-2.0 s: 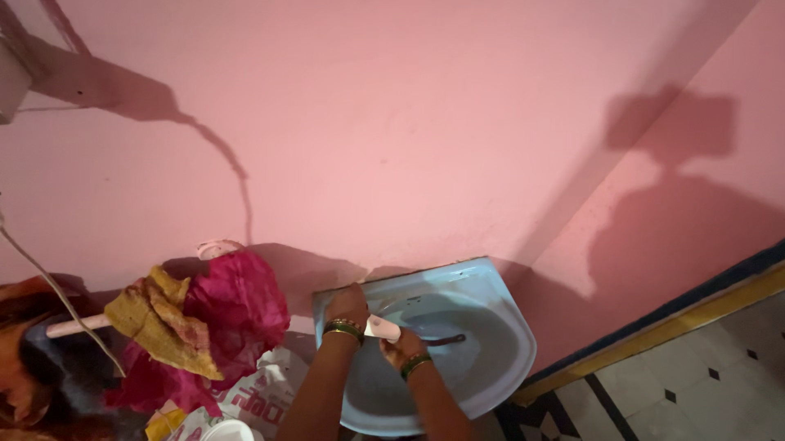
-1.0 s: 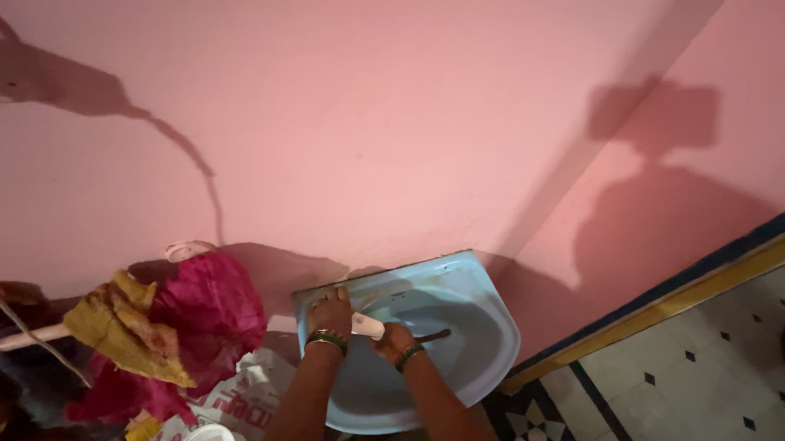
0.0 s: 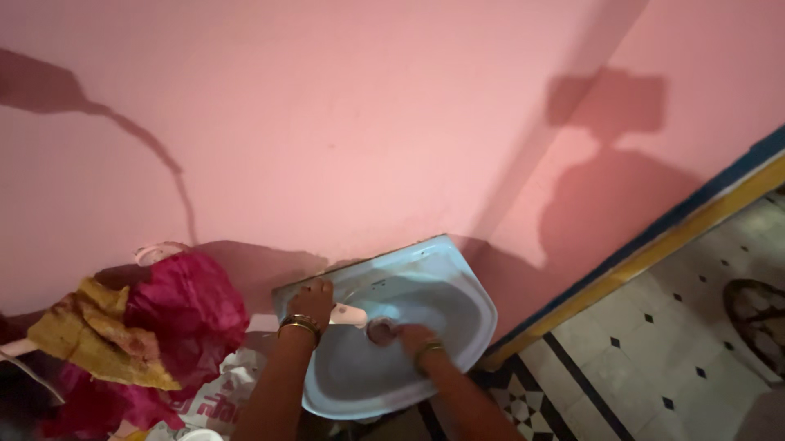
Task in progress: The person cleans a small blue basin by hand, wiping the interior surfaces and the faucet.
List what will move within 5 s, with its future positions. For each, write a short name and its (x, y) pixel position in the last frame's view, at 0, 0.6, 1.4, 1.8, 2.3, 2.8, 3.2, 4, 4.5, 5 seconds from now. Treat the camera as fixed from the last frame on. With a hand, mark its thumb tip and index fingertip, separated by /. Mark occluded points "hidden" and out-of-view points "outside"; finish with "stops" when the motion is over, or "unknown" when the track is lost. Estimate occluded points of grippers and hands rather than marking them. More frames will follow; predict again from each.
dark-handled scrub brush with orange bristles: (396, 330) (381, 332) (436, 327) (361, 362) (375, 328) (414, 300) (362, 292) (352, 288) (441, 259) (450, 268)
right hand: (401, 332)/(398, 329) (386, 328)/(390, 329) (426, 322)/(444, 326) (373, 364)/(383, 356) (376, 331)/(382, 317) (413, 300)/(409, 297) (385, 304)/(372, 290) (373, 307)/(365, 290) (446, 272)/(443, 262) (459, 281)/(453, 268)

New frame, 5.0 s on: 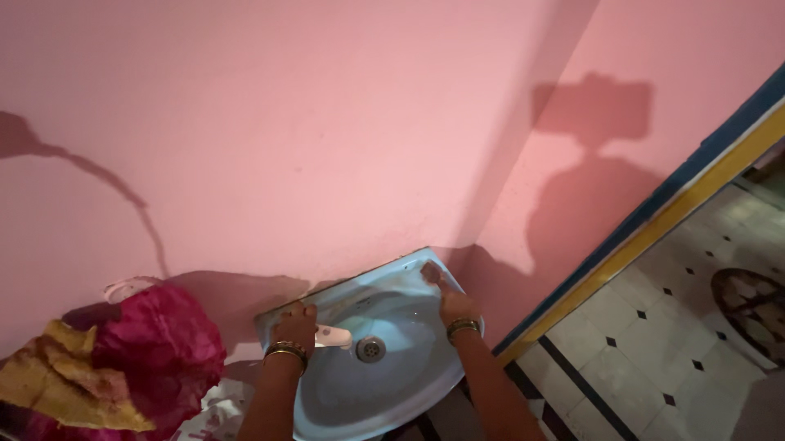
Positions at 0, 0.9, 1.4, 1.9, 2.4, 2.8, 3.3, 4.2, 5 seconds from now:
dark-handled scrub brush with orange bristles: (438, 281) (475, 357) (406, 384) (463, 317) (460, 301) (446, 314) (443, 311) (449, 311) (435, 322)
left hand: (315, 327)/(310, 313) (316, 328)/(316, 314) (309, 326)/(312, 296) stops
right hand: (449, 293)/(442, 280) (488, 379)/(483, 359) (406, 386)/(411, 388) (478, 310)/(480, 313) (470, 294)/(478, 298) (462, 306)/(467, 309) (463, 300)/(467, 301) (449, 312)/(457, 308) (443, 323)/(441, 320)

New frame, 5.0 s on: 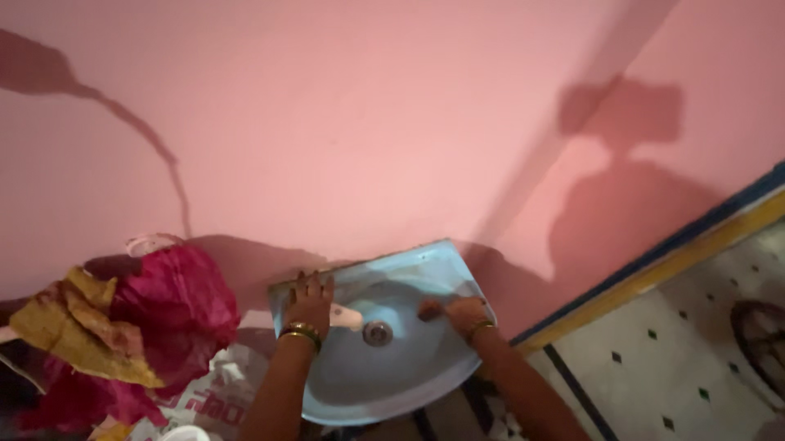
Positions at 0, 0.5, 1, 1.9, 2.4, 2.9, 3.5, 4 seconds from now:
dark-handled scrub brush with orange bristles: (439, 310) (361, 369) (353, 372) (381, 324) (346, 365) (325, 367) (325, 355) (326, 359)
right hand: (447, 311)/(445, 308) (375, 365)/(379, 363) (359, 372)/(376, 373) (390, 324)/(391, 325) (356, 363)/(351, 363) (324, 371)/(321, 370) (330, 346)/(326, 349) (337, 352)/(330, 357)

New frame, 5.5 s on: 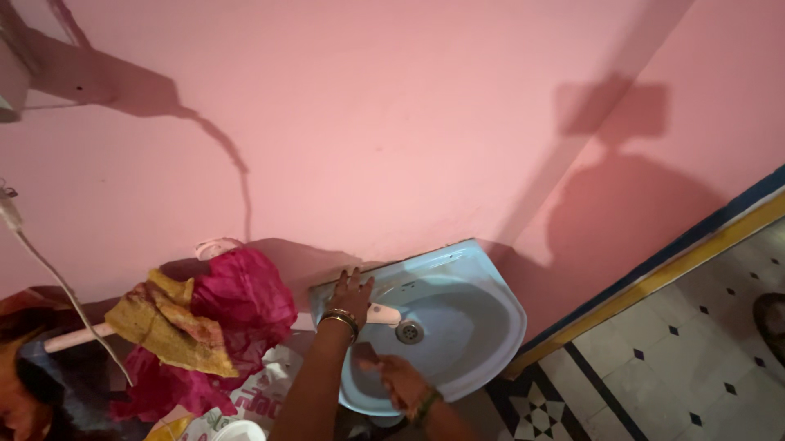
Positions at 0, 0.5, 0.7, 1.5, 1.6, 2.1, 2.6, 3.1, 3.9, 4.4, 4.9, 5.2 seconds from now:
dark-handled scrub brush with orange bristles: (373, 361) (362, 378) (440, 384) (474, 347) (459, 342) stops
left hand: (365, 303)/(371, 277) (367, 303)/(373, 276) (368, 304)/(374, 275) (372, 296)/(374, 274) (371, 296)/(372, 275) (370, 299)/(364, 288) (374, 299)/(357, 276) (370, 304)/(353, 274) (369, 311)/(352, 300) (385, 320)/(387, 315) (386, 320)/(391, 315) (389, 317)/(396, 317)
right hand: (380, 363)/(375, 364) (374, 390)/(365, 369) (453, 393)/(441, 376) (478, 348)/(480, 349) (458, 345)/(456, 345) (400, 304)/(395, 306) (408, 281)/(403, 279) (397, 302)/(390, 302) (400, 317)/(401, 308) (408, 305)/(397, 306) (421, 297)/(417, 297) (402, 307)/(395, 308)

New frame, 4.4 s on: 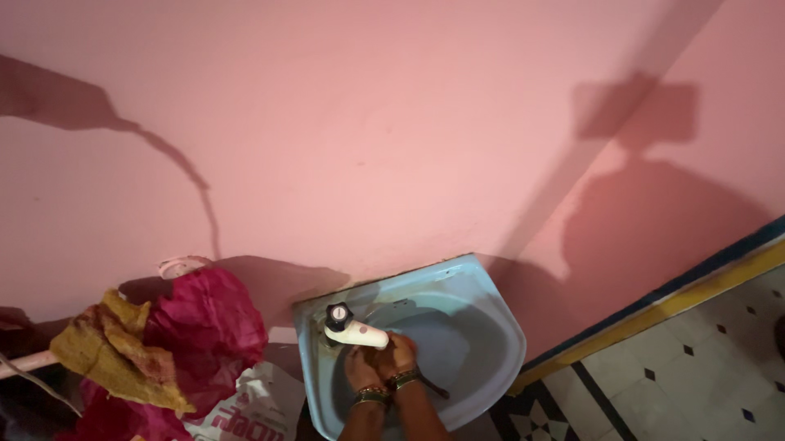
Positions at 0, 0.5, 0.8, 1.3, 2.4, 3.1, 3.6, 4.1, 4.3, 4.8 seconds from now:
dark-handled scrub brush with orange bristles: (428, 382) (428, 382) (428, 382) (428, 382) (428, 382) (428, 382) (455, 335) (432, 375) (473, 342) (486, 337)
left hand: (359, 341)/(363, 335) (361, 341)/(366, 335) (364, 338)/(372, 338) (377, 338)/(372, 348) (391, 334)/(395, 342) (410, 338)/(411, 324) (361, 312)/(341, 297) (356, 320)/(356, 312) (356, 320)/(356, 312) (356, 320)/(353, 305)
right hand: (385, 326)/(374, 326) (398, 319)/(394, 318) (376, 329)/(369, 330) (450, 337)/(453, 338) (386, 328)/(380, 331) (448, 324)/(441, 322) (453, 338)/(447, 337) (438, 366)/(425, 366) (467, 343)/(455, 341) (476, 334)/(473, 339)

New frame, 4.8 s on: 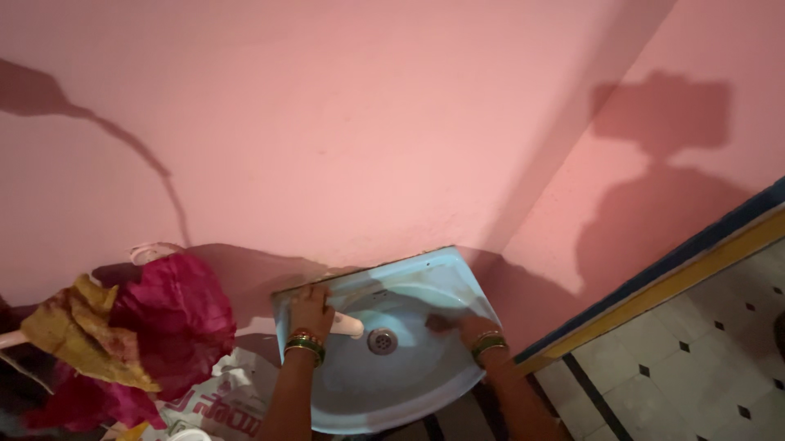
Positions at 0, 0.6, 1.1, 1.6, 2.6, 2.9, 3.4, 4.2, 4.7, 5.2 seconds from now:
dark-handled scrub brush with orange bristles: (450, 323) (415, 339) (383, 337) (393, 342) (411, 371) (408, 373) (437, 355) (350, 375) (363, 371) (363, 371)
left hand: (330, 308)/(328, 294) (335, 315)/(322, 299) (333, 304)/(319, 286) (337, 314)/(326, 299) (324, 305)/(313, 289) (326, 303)/(318, 280) (322, 302)/(323, 285) (322, 311)/(314, 292) (322, 315)/(321, 297) (326, 311)/(326, 294)
right hand: (451, 325)/(450, 330) (427, 336)/(421, 338) (395, 331)/(377, 332) (402, 338)/(398, 335) (422, 365)/(420, 363) (412, 371)/(413, 370) (414, 358)/(429, 360) (357, 345)/(360, 338) (348, 344)/(350, 339) (390, 310)/(392, 306)

